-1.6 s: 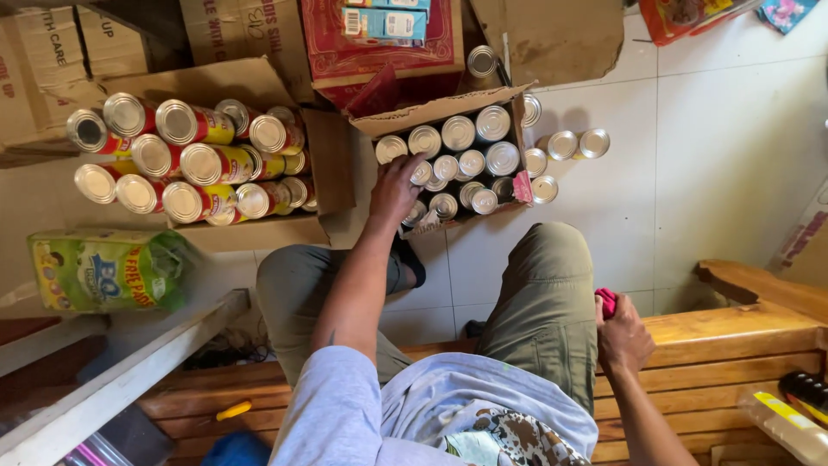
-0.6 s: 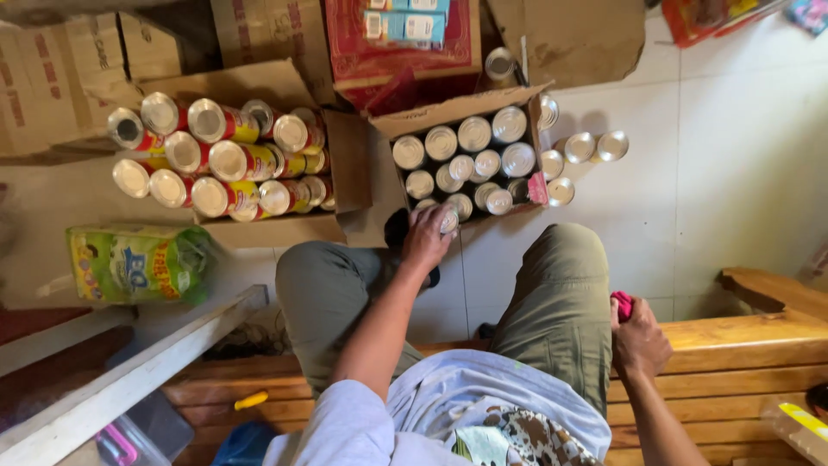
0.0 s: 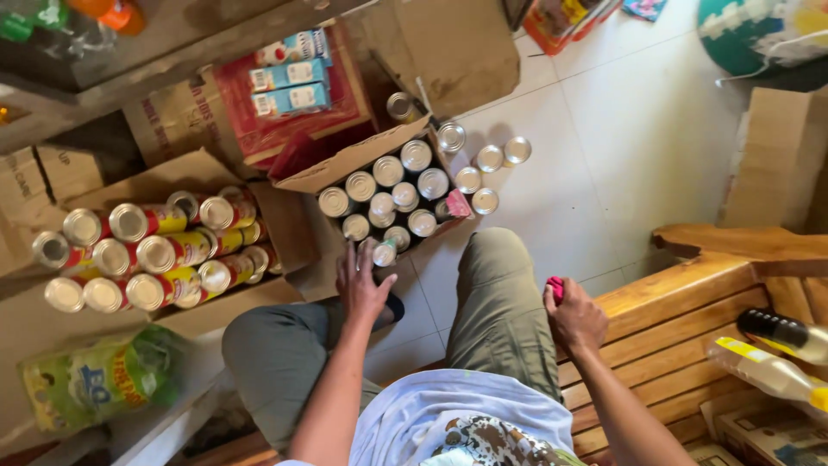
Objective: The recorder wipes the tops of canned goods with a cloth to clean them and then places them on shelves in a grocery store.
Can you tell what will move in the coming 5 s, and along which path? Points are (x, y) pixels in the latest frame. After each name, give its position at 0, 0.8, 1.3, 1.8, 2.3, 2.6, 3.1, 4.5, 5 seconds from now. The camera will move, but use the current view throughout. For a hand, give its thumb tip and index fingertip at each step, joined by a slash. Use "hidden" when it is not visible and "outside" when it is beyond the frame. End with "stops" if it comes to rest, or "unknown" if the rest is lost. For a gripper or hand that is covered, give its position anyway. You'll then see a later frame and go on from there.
pink cloth: (556, 289) (557, 307) (569, 311) (585, 303) (586, 333) (600, 332) (598, 278) (433, 428) (444, 450)
wide can with light green label: (450, 138) (450, 138) (450, 138) (450, 138) (454, 122) (504, 133) (475, 193) (416, 350) (419, 363)
left hand: (395, 278)/(370, 239) (433, 343)/(421, 332) (438, 304)/(429, 291) (473, 154)/(473, 137) (476, 144)/(470, 118) (508, 145)/(482, 120) (424, 178)/(481, 162) (356, 358)/(418, 341) (349, 365)/(407, 346)
right hand: (547, 287)/(559, 285) (552, 302)/(562, 305) (563, 302)/(568, 300) (585, 291)/(597, 285) (588, 326)/(597, 321) (590, 326)/(596, 325) (598, 265)/(611, 264) (417, 414)/(424, 407) (424, 425)/(427, 418)

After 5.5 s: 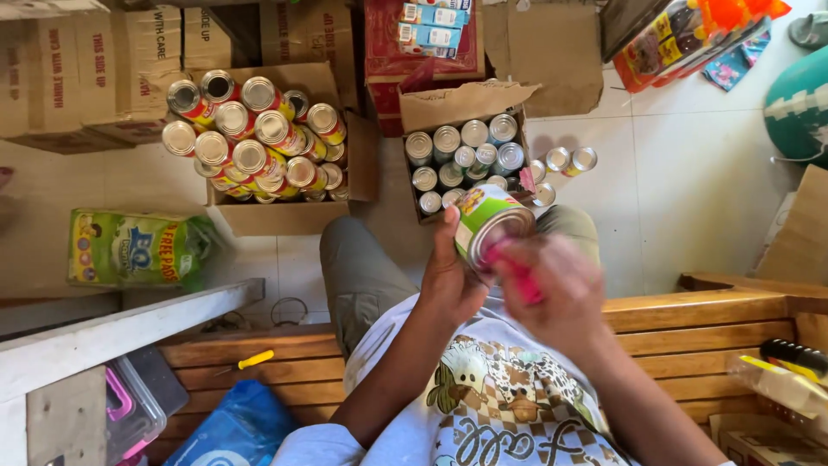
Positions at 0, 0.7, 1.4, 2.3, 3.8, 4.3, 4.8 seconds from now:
pink cloth: (517, 274) (530, 262) (531, 264) (504, 268) (506, 273) (511, 255) (523, 272)
wide can with light green label: (492, 228) (493, 267) (493, 263) (486, 256) (471, 252) (475, 255) (478, 255)
left hand: (440, 208)/(496, 211) (464, 225)/(494, 223) (465, 222)/(495, 221) (460, 220)/(490, 218) (438, 216)/(473, 211) (442, 217)/(472, 212) (440, 223)/(469, 213)
right hand: (500, 259)/(513, 245) (510, 268)/(518, 255) (506, 261)/(517, 249) (481, 267)/(492, 254) (486, 272)/(499, 261) (491, 247)/(508, 233) (499, 259)/(511, 253)

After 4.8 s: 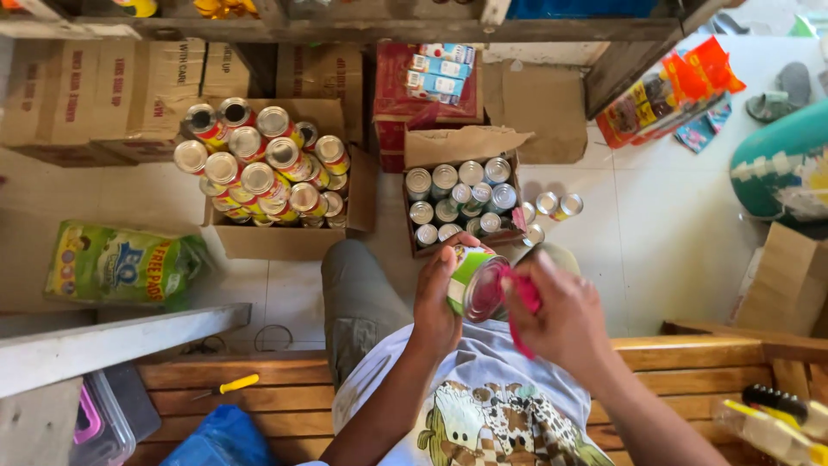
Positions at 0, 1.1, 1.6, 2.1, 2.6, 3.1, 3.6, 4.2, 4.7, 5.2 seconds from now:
pink cloth: (523, 300) (494, 323) (509, 299) (529, 299) (516, 303) (550, 319) (533, 331) (499, 340) (503, 333) (503, 334)
wide can with light green label: (479, 283) (486, 288) (475, 291) (486, 292) (488, 291) (450, 275) (460, 275) (486, 288) (478, 278) (485, 282)
left hand: (445, 251)/(471, 243) (455, 249)/(492, 254) (455, 250)/(489, 251) (462, 248)/(492, 248) (467, 254)/(491, 250) (413, 234)/(456, 235) (417, 243)/(457, 231) (457, 260)/(487, 253) (441, 248)/(473, 236) (444, 247)/(479, 241)
right hand: (500, 287)/(511, 281) (477, 321)/(487, 307) (495, 304)/(504, 288) (512, 286)/(525, 280) (495, 293)/(503, 286) (561, 287)/(552, 273) (526, 291)/(516, 285) (479, 315)/(489, 304) (490, 317)/(500, 308) (493, 312)/(500, 304)

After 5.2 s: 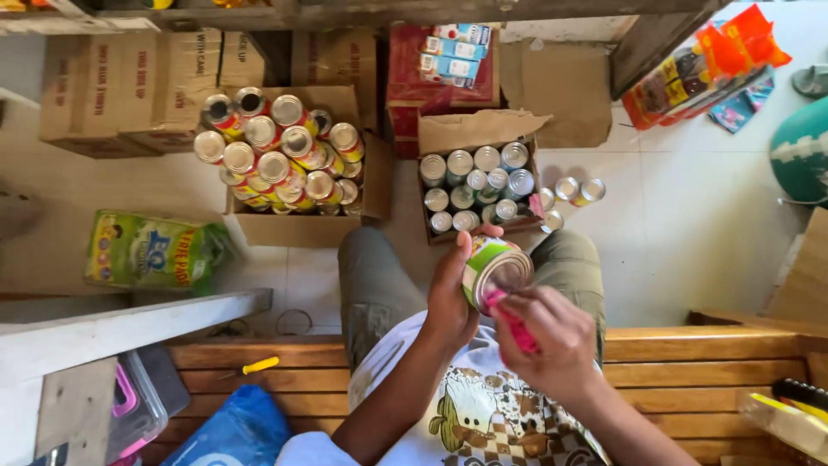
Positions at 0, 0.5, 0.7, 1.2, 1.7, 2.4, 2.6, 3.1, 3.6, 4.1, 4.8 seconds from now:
pink cloth: (514, 326) (535, 294) (497, 329) (524, 304) (501, 341) (503, 325) (539, 304) (536, 317) (514, 333) (532, 314) (506, 328)
wide can with light green label: (497, 273) (486, 277) (485, 280) (481, 275) (494, 285) (500, 286) (492, 292) (489, 290) (503, 295) (496, 298) (494, 289)
left hand: (456, 236)/(492, 231) (449, 241)/(486, 239) (449, 243)/(486, 241) (442, 243)/(479, 239) (465, 242)/(502, 249) (479, 251)/(512, 259) (469, 249)/(500, 251) (456, 250)/(492, 247) (474, 261)/(508, 258) (472, 261)/(500, 255) (462, 256)/(497, 253)
right hand: (504, 303)/(512, 295) (509, 288)/(515, 274) (490, 306)/(495, 293) (510, 312)/(508, 285) (496, 336)/(491, 315) (491, 322)/(492, 308) (519, 300)/(524, 282) (517, 313)/(517, 294) (506, 317)/(508, 302) (508, 303)/(513, 295) (489, 312)/(492, 301)

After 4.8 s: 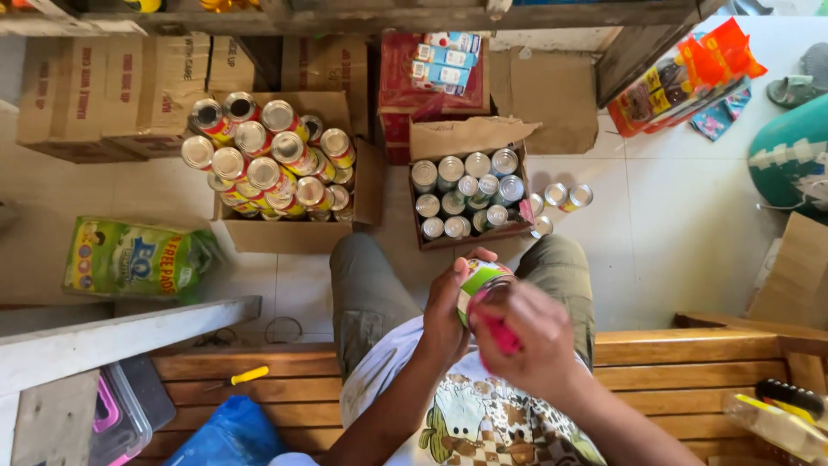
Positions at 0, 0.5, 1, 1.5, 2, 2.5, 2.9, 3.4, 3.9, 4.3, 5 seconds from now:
pink cloth: (498, 331) (492, 329) (521, 305) (494, 322) (520, 302) (524, 299) (517, 294) (524, 295) (528, 292) (576, 304) (545, 307)
wide can with light green label: (485, 293) (482, 281) (473, 283) (478, 278) (470, 281) (470, 287) (471, 279) (475, 284) (471, 290) (443, 263) (430, 255)
left hand: (454, 259)/(488, 256) (443, 251)/(478, 247) (437, 251)/(474, 245) (439, 246)/(476, 241) (433, 248)/(469, 241) (429, 255)/(467, 246) (436, 244)/(466, 236) (445, 248)/(478, 244) (435, 247)/(476, 248) (391, 242)/(440, 224) (459, 291)/(376, 202)
right hand: (480, 315)/(484, 304) (487, 317)/(490, 305) (493, 297)/(500, 291) (488, 307)/(488, 299) (495, 298)/(500, 294) (503, 285)/(509, 272) (497, 291)/(502, 280) (498, 288)/(502, 276) (509, 279)/(515, 271) (569, 279)/(573, 275) (558, 288)/(548, 267)

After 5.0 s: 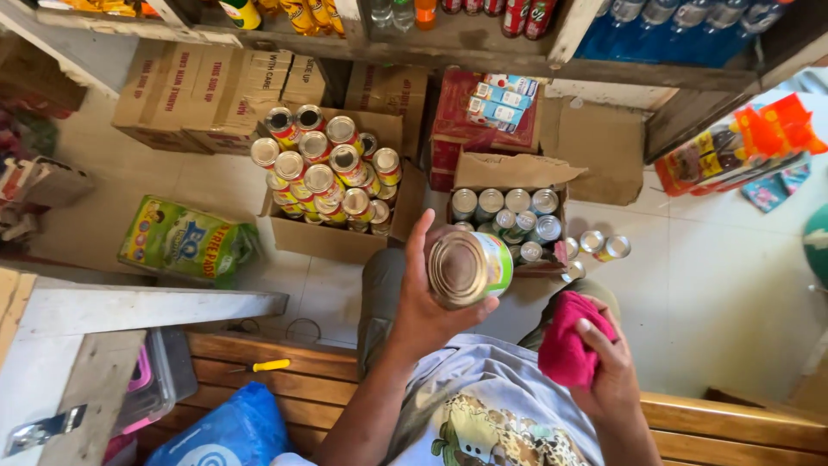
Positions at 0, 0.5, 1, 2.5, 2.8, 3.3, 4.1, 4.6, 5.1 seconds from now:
pink cloth: (572, 339) (566, 324) (555, 329) (502, 335) (502, 334) (533, 308) (531, 309) (501, 335) (503, 336)
wide can with light green label: (468, 267) (456, 270) (474, 286) (495, 298) (497, 298) (494, 306) (497, 310) (496, 299) (500, 301)
left hand: (491, 304)/(425, 212) (440, 292)/(448, 244) (433, 255)/(477, 227) (466, 266)/(494, 267) (469, 262)/(497, 267) (468, 264)/(497, 270) stops
right hand: (587, 321)/(579, 300) (563, 309)/(564, 283) (552, 315)/(558, 292) (494, 322)/(498, 298) (493, 319)/(497, 301) (516, 299)/(521, 285) (507, 299)/(515, 295) (494, 324)/(499, 315) (491, 342)/(489, 323)

